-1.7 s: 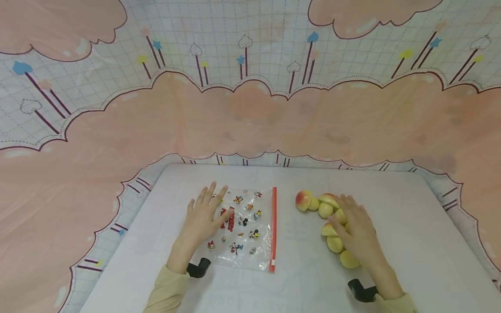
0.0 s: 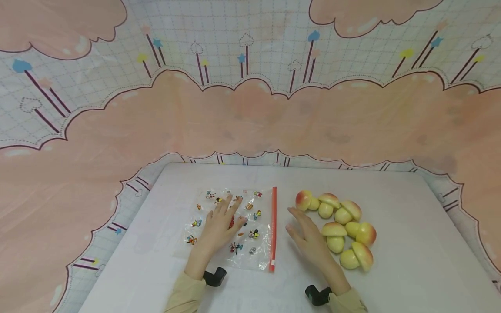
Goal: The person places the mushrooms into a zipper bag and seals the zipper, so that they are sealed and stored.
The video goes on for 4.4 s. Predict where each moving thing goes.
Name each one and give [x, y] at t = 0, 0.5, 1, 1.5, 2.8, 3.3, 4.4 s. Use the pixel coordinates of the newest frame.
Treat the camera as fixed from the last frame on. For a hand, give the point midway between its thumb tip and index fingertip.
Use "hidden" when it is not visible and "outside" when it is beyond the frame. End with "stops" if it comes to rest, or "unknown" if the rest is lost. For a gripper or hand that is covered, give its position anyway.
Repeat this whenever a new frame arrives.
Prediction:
left hand: [239, 209] [247, 212] [255, 217] [255, 220] unknown
right hand: [283, 217] [279, 219] [276, 223] [273, 224] [271, 231] stops

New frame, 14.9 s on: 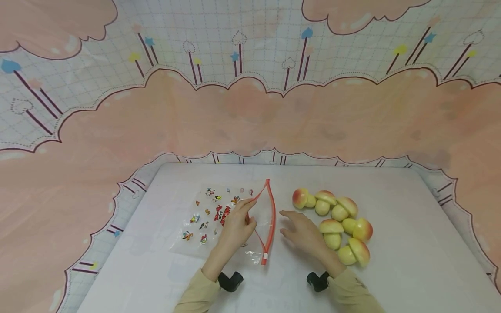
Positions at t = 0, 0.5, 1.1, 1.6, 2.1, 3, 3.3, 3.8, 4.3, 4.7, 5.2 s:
yellow toy mushroom with reddish cap: [332, 232] [332, 232] [332, 232] [332, 232] [332, 232] [328, 233] [328, 233] [327, 231] [326, 227] [321, 226] [315, 224]
right hand: [275, 220] [288, 221] [310, 218] [320, 219] [323, 222] [322, 224] [321, 224] [322, 222] [320, 219] [318, 218] [311, 217]

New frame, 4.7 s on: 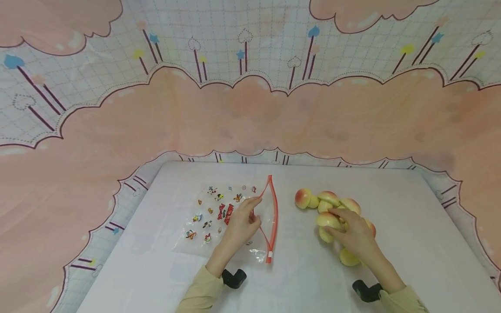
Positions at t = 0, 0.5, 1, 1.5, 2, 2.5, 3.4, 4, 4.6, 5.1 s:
yellow toy mushroom with reddish cap: [327, 226] [321, 224] [314, 220] [304, 218] [296, 218] [289, 215] [279, 214] [275, 214] [272, 215] [259, 215]
right hand: [322, 218] [315, 217] [307, 214] [298, 212] [290, 211] [283, 208] [273, 208] [269, 208] [266, 208] [265, 209]

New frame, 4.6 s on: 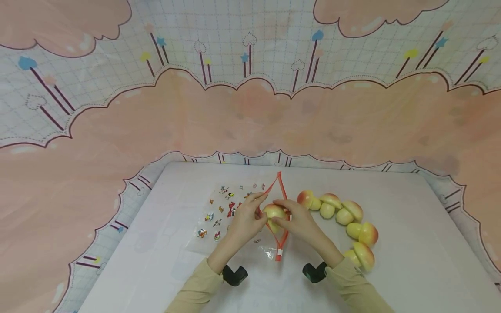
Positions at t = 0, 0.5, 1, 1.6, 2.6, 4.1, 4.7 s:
yellow toy mushroom with reddish cap: [273, 217] [261, 217] stops
right hand: [267, 210] [266, 211] [267, 211] [278, 210] [307, 217] [346, 243] [353, 249]

